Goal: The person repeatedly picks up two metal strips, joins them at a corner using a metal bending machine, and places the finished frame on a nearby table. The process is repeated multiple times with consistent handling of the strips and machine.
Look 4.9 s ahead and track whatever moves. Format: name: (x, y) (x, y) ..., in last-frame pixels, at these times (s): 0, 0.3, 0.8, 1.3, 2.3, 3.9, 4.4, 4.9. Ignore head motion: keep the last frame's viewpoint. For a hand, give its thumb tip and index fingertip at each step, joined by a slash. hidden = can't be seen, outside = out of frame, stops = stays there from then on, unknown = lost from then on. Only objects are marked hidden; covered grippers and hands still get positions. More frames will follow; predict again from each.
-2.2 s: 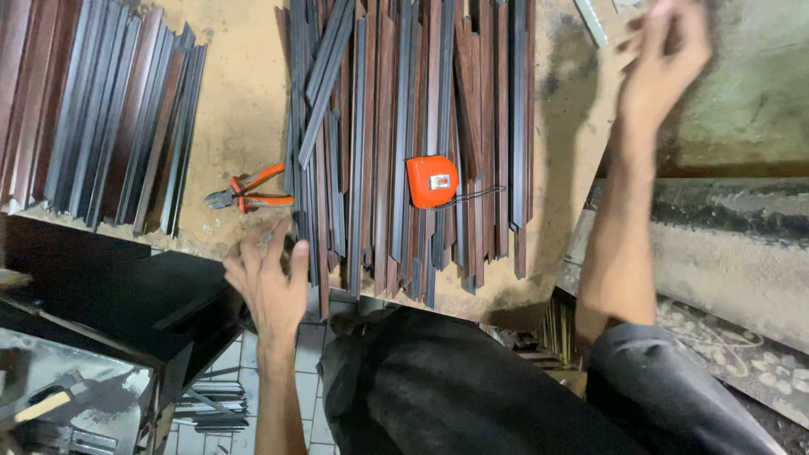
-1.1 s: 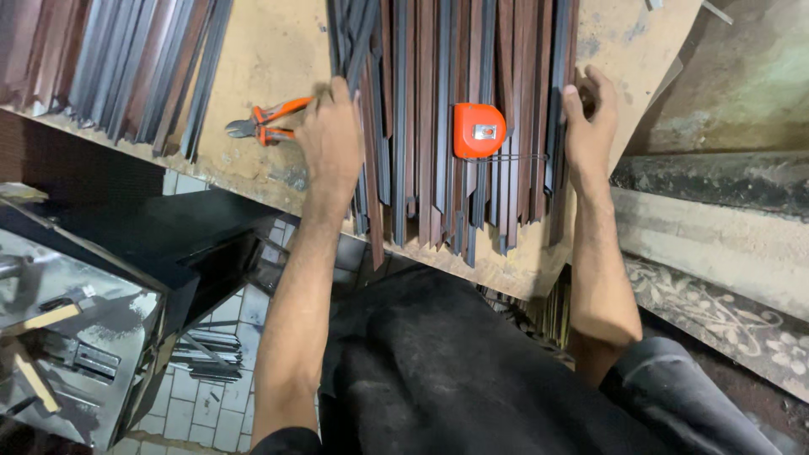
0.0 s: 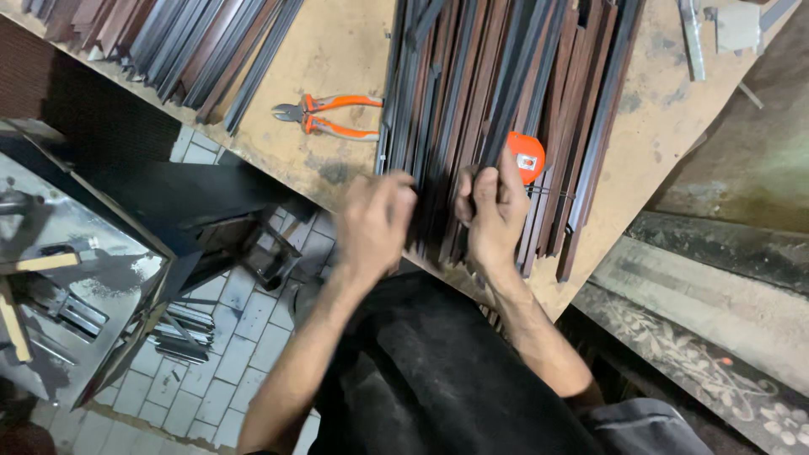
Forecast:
long brown and black strip: (512, 82) (530, 100) (469, 107) (278, 168) (172, 332) (199, 238) (205, 232) (153, 259)
short brown and black strip: (265, 63) (271, 51) (192, 117) (86, 282) (92, 370) (66, 336) (63, 340) (56, 330)
left hand: (397, 195)/(394, 186) (256, 104)/(230, 90) (234, 198)/(247, 201) (201, 320)/(204, 312) (114, 406)/(107, 405) (90, 350)/(67, 347) (88, 352)/(62, 347) (84, 352)/(61, 349)
right hand: (488, 168)/(490, 127) (515, 175)/(499, 149) (477, 191)/(473, 157) (330, 224)/(324, 202) (203, 325)/(174, 327) (171, 231)/(162, 234) (178, 229)/(178, 233) (124, 253)/(110, 251)

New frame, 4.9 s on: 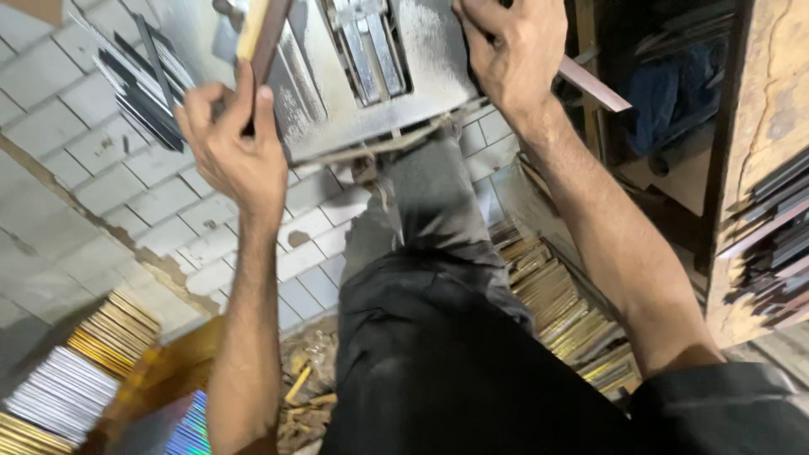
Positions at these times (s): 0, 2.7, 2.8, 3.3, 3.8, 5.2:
long brown and black strip: (565, 68) outside stops
long brown and black strip: hidden outside outside (642, 201) (476, 230) (475, 4)
short brown and black strip: hidden outside outside (539, 131) (327, 135) (270, 2)
left hand: (269, 93)/(244, 66) (627, 86)/(646, 43) (546, 124)/(557, 109) (451, 235)/(427, 206) (303, 218)/(286, 211) (260, 85)/(240, 51)
right hand: (463, 9)/outside outside outside outside (474, 224)/(455, 204) (465, 21)/outside

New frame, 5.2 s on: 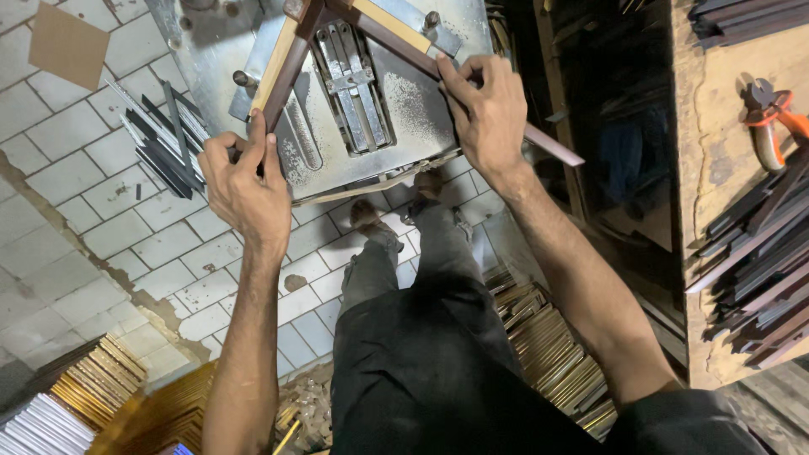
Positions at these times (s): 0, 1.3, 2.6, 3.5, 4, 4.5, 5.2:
long brown and black strip: outside outside outside outside outside (684, 198) (450, 236)
long brown and black strip: (449, 78) (455, 82) (440, 76) (367, 187) (318, 282) (269, 147) (261, 128)
short brown and black strip: (286, 78) (288, 86) (306, 102) (342, 247) (214, 274) (304, 349) (309, 317)
left hand: (273, 141)/(259, 115) (280, 136)/(262, 120) (287, 155)/(229, 128) (310, 193)/(306, 162) (195, 295)/(182, 266) (223, 270)/(214, 244) (231, 225)/(226, 197)
right hand: (442, 90)/(438, 58) (444, 85)/(437, 54) (500, 138)/(514, 101) outside outside outside (501, 132)/(472, 92)

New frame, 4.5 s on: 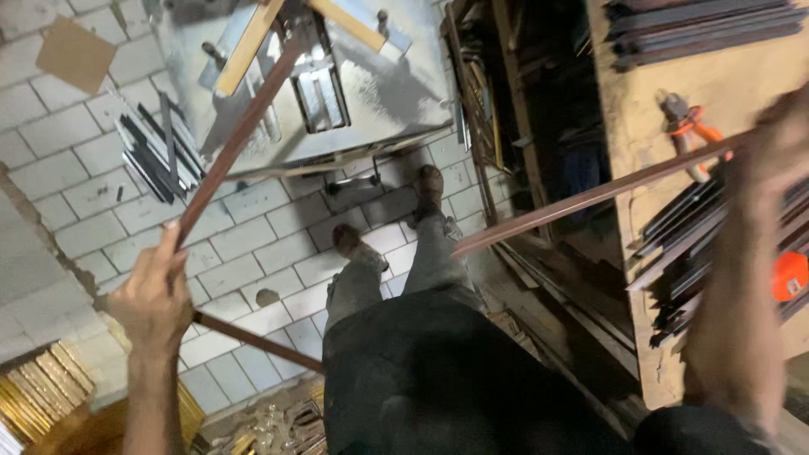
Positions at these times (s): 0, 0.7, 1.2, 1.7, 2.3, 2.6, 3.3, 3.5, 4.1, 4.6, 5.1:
long brown and black strip: (607, 192) (392, 220) (392, 194) (391, 216) (391, 197) (393, 191) (398, 200) (391, 194) (392, 209) (404, 222) (335, 297)
short brown and black strip: hidden (397, 72) (385, 67) (394, 71) (384, 71) (385, 71) (377, 64) (379, 67) (378, 58) (384, 56) (418, 137)
long brown and black strip: (240, 139) (232, 119) (235, 123) (233, 125) (209, 159) (207, 163) (216, 149) (220, 149) (231, 132) (227, 133) (224, 154)
short brown and black strip: (253, 340) (260, 303) (266, 307) (254, 299) (240, 284) (237, 281) (241, 290) (237, 284) (287, 309) (241, 287) (139, 285)
left hand: (180, 252)/(173, 224) (192, 206)/(190, 178) (197, 218)/(191, 186) (208, 193)/(214, 156) (273, 82)/(255, 62) (270, 82)/(254, 63) (282, 71)/(262, 51) (284, 82)/(265, 69) (249, 200)/(179, 189) (334, 322)/(349, 317) (226, 349)/(242, 342)
right hand: (749, 70)/(791, 25) (454, 138)/(426, 98) (449, 122)/(423, 90) (433, 114)/(409, 80) (370, 68)/(365, 37) (377, 75)/(370, 44) (369, 64)/(360, 32) (370, 70)/(363, 40) (373, 58)/(366, 28) (376, 43)/(348, 14) (289, 146)/(282, 109)

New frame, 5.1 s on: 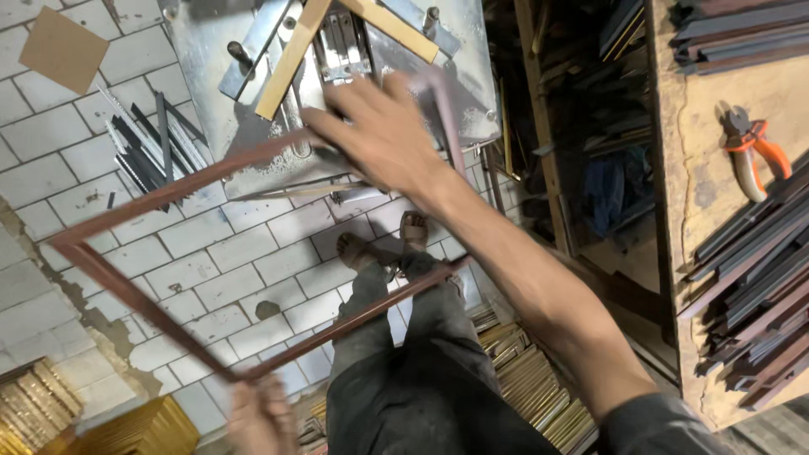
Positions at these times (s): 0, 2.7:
long brown and black strip: (360, 318) (210, 203)
short brown and black strip: (451, 145) (268, 313)
long brown and black strip: (240, 162) (450, 235)
short brown and black strip: (145, 310) (500, 125)
left hand: (236, 373)/(253, 364) (297, 78)/(282, 65)
right hand: (317, 155)/(311, 115) (422, 84)/(421, 79)

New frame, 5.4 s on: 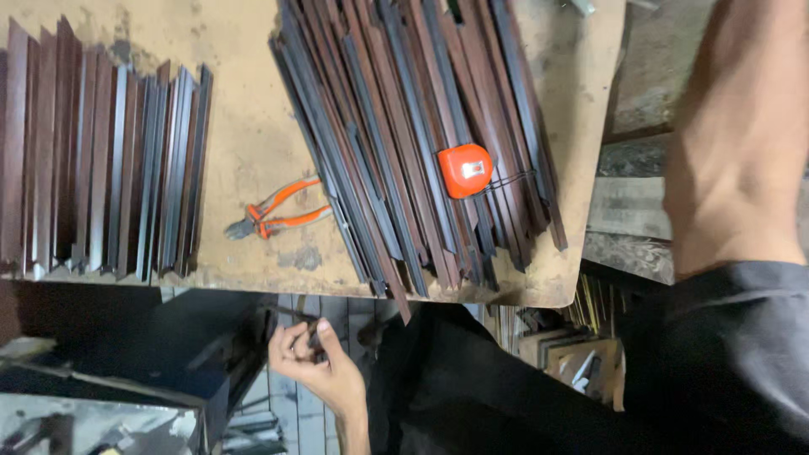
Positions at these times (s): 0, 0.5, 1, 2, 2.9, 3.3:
long brown and black strip: hidden hidden hidden hidden (331, 108) (372, 89)
long dark grey strip: hidden hidden hidden hidden (334, 106) (305, 121)
left hand: (326, 326)/(279, 329) (337, 317)/(298, 319) (367, 224)/(317, 206) (413, 224)/(366, 210) (354, 223)/(356, 218) (283, 216)/(269, 207)

